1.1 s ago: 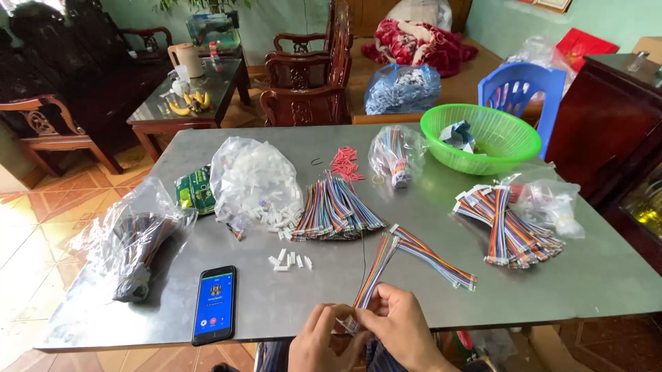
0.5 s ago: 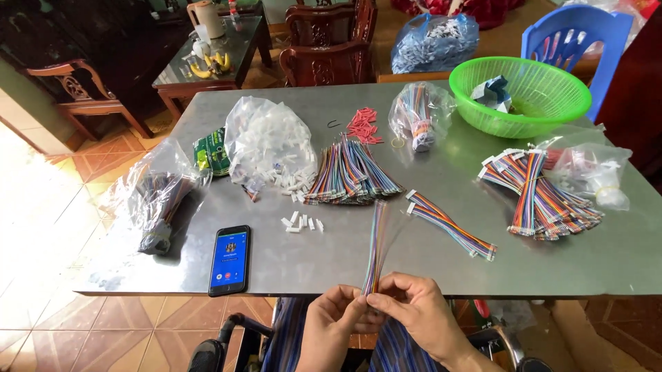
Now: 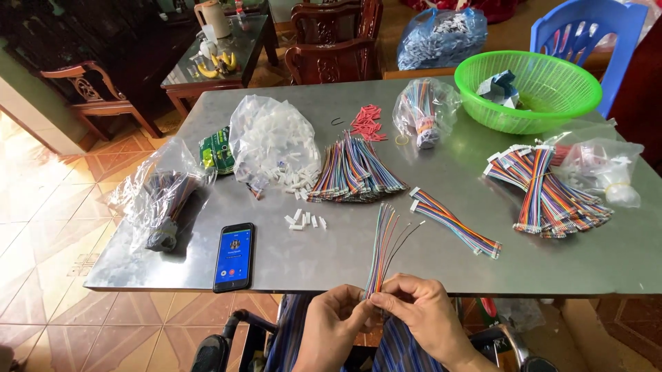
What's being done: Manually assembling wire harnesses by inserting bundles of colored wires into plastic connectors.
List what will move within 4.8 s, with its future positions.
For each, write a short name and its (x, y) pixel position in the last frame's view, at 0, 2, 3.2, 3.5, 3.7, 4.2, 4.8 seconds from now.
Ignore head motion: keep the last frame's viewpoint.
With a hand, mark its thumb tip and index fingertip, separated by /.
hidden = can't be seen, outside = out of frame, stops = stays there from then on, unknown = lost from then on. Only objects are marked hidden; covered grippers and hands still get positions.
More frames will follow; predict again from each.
multicolored wire ribbon: (381, 258) (391, 309) (389, 308) (384, 299) (407, 302) (415, 305) (417, 311)
right hand: (371, 298)/(375, 308) (376, 285)/(383, 296) (365, 299)/(364, 305) (365, 287)/(363, 296) (380, 272)/(385, 281) (384, 269)/(390, 282) (381, 273)/(395, 289)

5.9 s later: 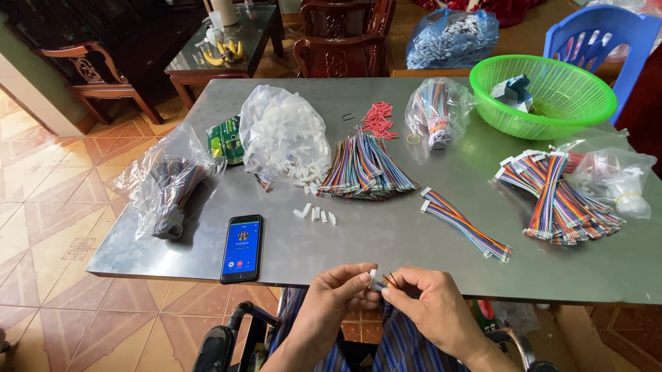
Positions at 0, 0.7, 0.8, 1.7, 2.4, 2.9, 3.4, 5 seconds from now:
multicolored wire ribbon: (412, 308) (427, 326) (427, 326) (400, 295) (388, 288) (386, 287) (386, 285) (392, 292)
small white plastic connector: (372, 277) (374, 280) (373, 281) (371, 278) (370, 273) (370, 277) (375, 272) (393, 234)
left hand: (370, 276)/(376, 269) (370, 286)/(377, 271) (369, 286)/(376, 273) (366, 280)/(372, 269) (366, 272)/(369, 287) (366, 272)/(363, 289) (371, 271)/(366, 289) (394, 334)/(384, 339)
right hand: (385, 289)/(395, 306) (387, 295)/(394, 308) (386, 294)/(389, 306) (378, 281)/(377, 294) (374, 284)/(381, 297) (372, 284)/(366, 292) (377, 284)/(377, 296) (403, 268)/(398, 273)

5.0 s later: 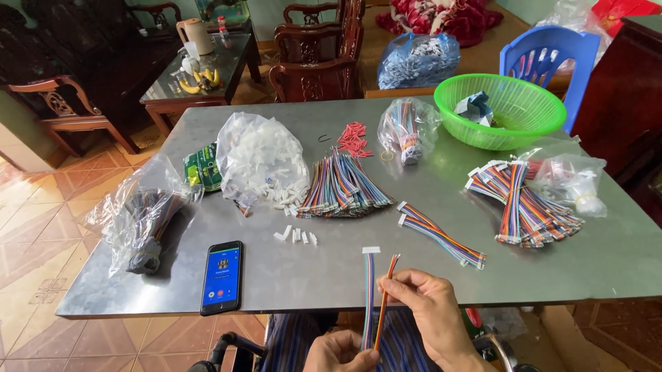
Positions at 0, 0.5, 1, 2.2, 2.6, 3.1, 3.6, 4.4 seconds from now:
multicolored wire ribbon: (374, 308) (377, 326) (367, 351) (386, 345) (387, 346) (387, 344) (388, 344) (393, 341)
small white plastic connector: (371, 250) (350, 280) hidden (355, 306) (357, 306) (358, 304) (361, 302) (356, 298)
left hand: (380, 351)/(371, 357) (368, 325)/(339, 288) (364, 303)/(357, 311) (353, 300)/(359, 299) (355, 298)/(357, 302) (355, 298)/(358, 300) (363, 310)/(362, 296) (359, 303)/(358, 292)
right hand: (383, 283)/(379, 288) (371, 292)/(374, 303) (356, 315)/(363, 330) (374, 306)/(374, 316) (371, 309)/(373, 322) (373, 305)/(372, 315) (377, 305)/(381, 321) (370, 305)/(368, 315)

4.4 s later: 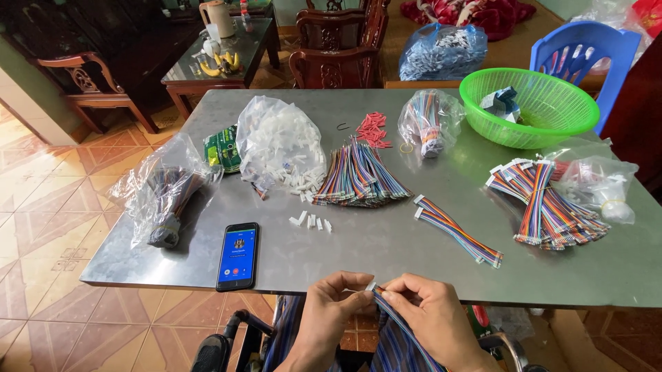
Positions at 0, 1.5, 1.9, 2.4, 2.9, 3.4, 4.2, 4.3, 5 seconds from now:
multicolored wire ribbon: (405, 331) (398, 321) (397, 314) (391, 322) (381, 315) (422, 216) hidden hidden (458, 229)
small white plastic connector: (370, 286) (373, 289) (374, 292) (366, 295) (363, 293) (416, 204) hidden hidden (416, 201)
multicolored wire ribbon: hidden hidden hidden hidden hidden hidden (383, 173) (379, 187) (382, 223)
left hand: (372, 291)/(372, 280) (375, 294)/(375, 286) (373, 291)/(374, 284) (367, 287)/(362, 310) (364, 286)/(365, 307) (344, 259)/(348, 254) (346, 264)/(350, 265) (347, 264)/(351, 264) (365, 264)/(369, 264)
right hand: (384, 294)/(381, 304) (382, 294)/(388, 308) (380, 301)/(381, 313) (369, 307)/(375, 322) (376, 305)/(392, 330) (417, 209)/(429, 219) (397, 182)/(395, 181) (389, 200)/(383, 203) (382, 248)/(387, 255)

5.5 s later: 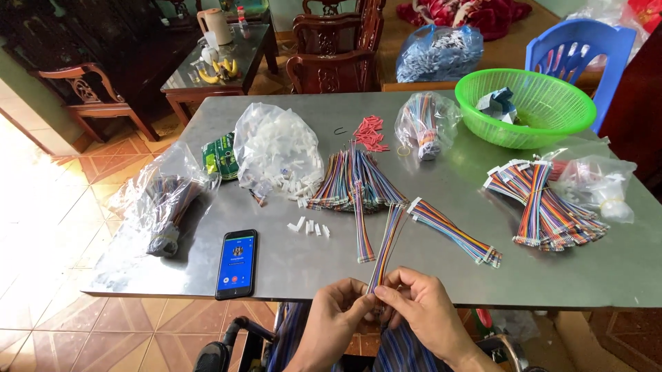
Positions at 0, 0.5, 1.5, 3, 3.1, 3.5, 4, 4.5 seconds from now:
multicolored wire ribbon: (386, 251) (393, 263) (390, 311) (392, 307) (405, 314) (413, 307) (409, 315) (410, 325)
small white plastic connector: (326, 230) (326, 230) (326, 230) (326, 230) (326, 230) (334, 244) (345, 261) (358, 281)
left hand: (374, 292)/(371, 304) (379, 300)/(377, 309) (371, 347)/(373, 346) (371, 280)/(365, 290) (368, 273)/(359, 267) (333, 229)/(332, 226) (361, 283)/(369, 276) (355, 280)/(363, 271)
right hand: (375, 288)/(379, 300) (375, 295)/(370, 292) (380, 283)/(384, 294) (371, 287)/(369, 297) (382, 280)/(382, 290) (387, 275)/(395, 289) (381, 277)/(398, 294) (377, 290)/(382, 303)

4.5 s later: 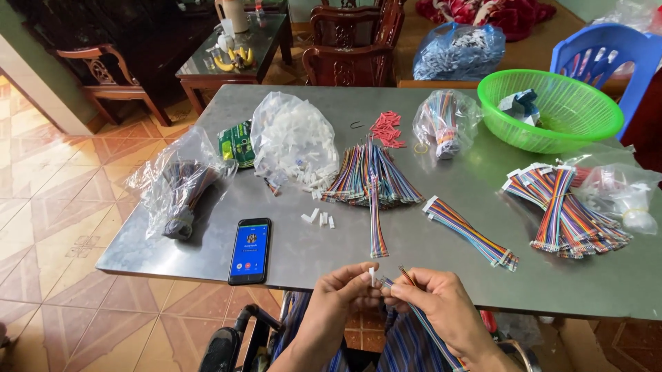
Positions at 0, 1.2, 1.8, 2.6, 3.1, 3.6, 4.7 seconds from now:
multicolored wire ribbon: (424, 322) (426, 331) (426, 330) (413, 322) (402, 316) (402, 323) (393, 292)
small white plastic connector: (372, 276) (381, 288) (383, 287) hidden hidden (365, 261) (365, 261)
left hand: (370, 274)/(378, 266) (376, 291)/(384, 278) (378, 292)/(385, 279) (354, 269)/(363, 256) (387, 283)/(382, 283) (380, 285)/(373, 299) (387, 312)/(380, 327)
right hand: (391, 286)/(396, 299) (393, 295)/(406, 309) (397, 294)/(412, 307) (386, 284)/(384, 296) (384, 283)/(383, 294) (375, 303)/(381, 310) (381, 301)/(378, 301)

